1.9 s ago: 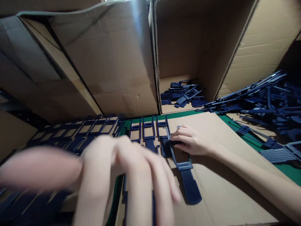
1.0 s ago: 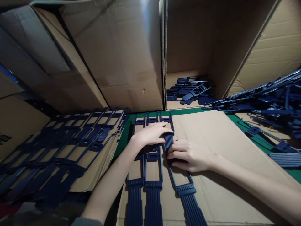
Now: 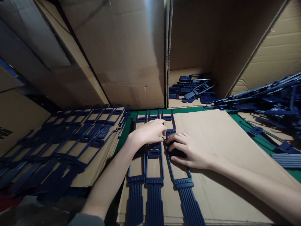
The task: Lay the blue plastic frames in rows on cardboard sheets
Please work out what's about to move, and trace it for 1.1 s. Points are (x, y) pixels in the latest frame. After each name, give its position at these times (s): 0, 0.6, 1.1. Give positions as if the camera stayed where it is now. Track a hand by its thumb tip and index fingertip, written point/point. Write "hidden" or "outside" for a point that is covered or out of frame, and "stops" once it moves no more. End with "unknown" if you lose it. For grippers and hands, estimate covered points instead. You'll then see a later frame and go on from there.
left hand: (161, 139)/(164, 137) (163, 136)/(161, 137) (162, 139)/(164, 129)
right hand: (173, 159)/(170, 153) (172, 158)/(176, 154) (174, 148)/(170, 137)

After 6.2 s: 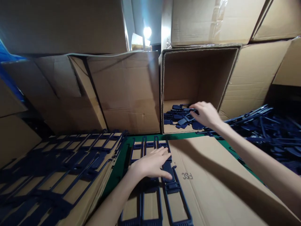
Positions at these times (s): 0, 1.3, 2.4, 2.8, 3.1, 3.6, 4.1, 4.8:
blue plastic frame with ribbed tab: (188, 118) (186, 120) (186, 156) (184, 157) (184, 158) (182, 157) stops
blue plastic frame with ribbed tab: hidden hidden hidden hidden hidden (191, 132) (196, 125) (210, 167)
left hand: (174, 183)/(172, 155) (172, 194)/(173, 157) (173, 193)/(173, 156) (173, 199)/(177, 157) (169, 199)/(177, 158) unknown
right hand: (189, 114)/(189, 109) (189, 119)/(186, 116) (182, 156)/(179, 151) (180, 162)/(175, 150) (180, 164)/(175, 152) (191, 133)/(187, 132) (194, 121)/(191, 119) (206, 153)/(197, 153)

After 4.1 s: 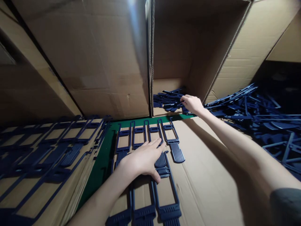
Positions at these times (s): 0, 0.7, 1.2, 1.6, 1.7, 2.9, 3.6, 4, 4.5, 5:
blue plastic frame with ribbed tab: (186, 107) (199, 147) (203, 154) (202, 200) (200, 202) (194, 200) stops
right hand: (184, 102)/(181, 101) (197, 135)/(188, 135) (198, 136)/(193, 132) (190, 169)/(183, 163) (188, 171)/(182, 166) (186, 167)/(178, 163) (182, 177)/(171, 156) (182, 173)/(172, 157) (183, 173)/(172, 158) (183, 171)/(177, 158)

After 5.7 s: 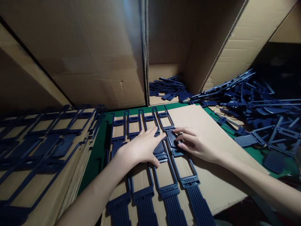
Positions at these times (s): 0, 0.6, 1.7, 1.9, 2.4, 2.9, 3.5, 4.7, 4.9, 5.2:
blue plastic frame with ribbed tab: (189, 180) (189, 180) (193, 177) (193, 177) (194, 173) stops
right hand: (181, 144)/(177, 143) (181, 157)/(177, 143) (181, 156)/(175, 141) (181, 156)/(173, 140) (182, 153)/(176, 144) (183, 153)/(174, 148) (181, 157)/(173, 144) (181, 153)/(175, 147) stops

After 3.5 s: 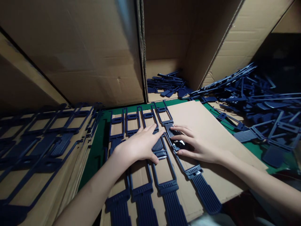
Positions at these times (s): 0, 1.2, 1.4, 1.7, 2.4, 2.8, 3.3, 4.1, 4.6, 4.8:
blue plastic frame with ribbed tab: (193, 170) (193, 169) (192, 168) (192, 168) (193, 169) (194, 168) (194, 169) (185, 169) (188, 171) (188, 170)
right hand: (180, 153)/(171, 141) (179, 150)/(173, 144) (179, 149)/(173, 144) (179, 149)/(173, 143) (186, 141)/(180, 136) (192, 128)/(185, 124) (191, 137)/(186, 139) (185, 147)/(179, 148) (192, 132)/(186, 134) (190, 132)/(185, 133)

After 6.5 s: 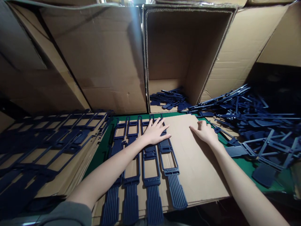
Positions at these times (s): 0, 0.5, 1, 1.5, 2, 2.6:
blue plastic frame with ribbed tab: (171, 171) (171, 171) (171, 171) (170, 170) (165, 164) (166, 165)
right hand: (191, 126)/(199, 124) (192, 126)/(199, 124) (190, 203)/(177, 163) (183, 210)/(172, 173) (175, 200)/(165, 165) (212, 132)/(213, 127)

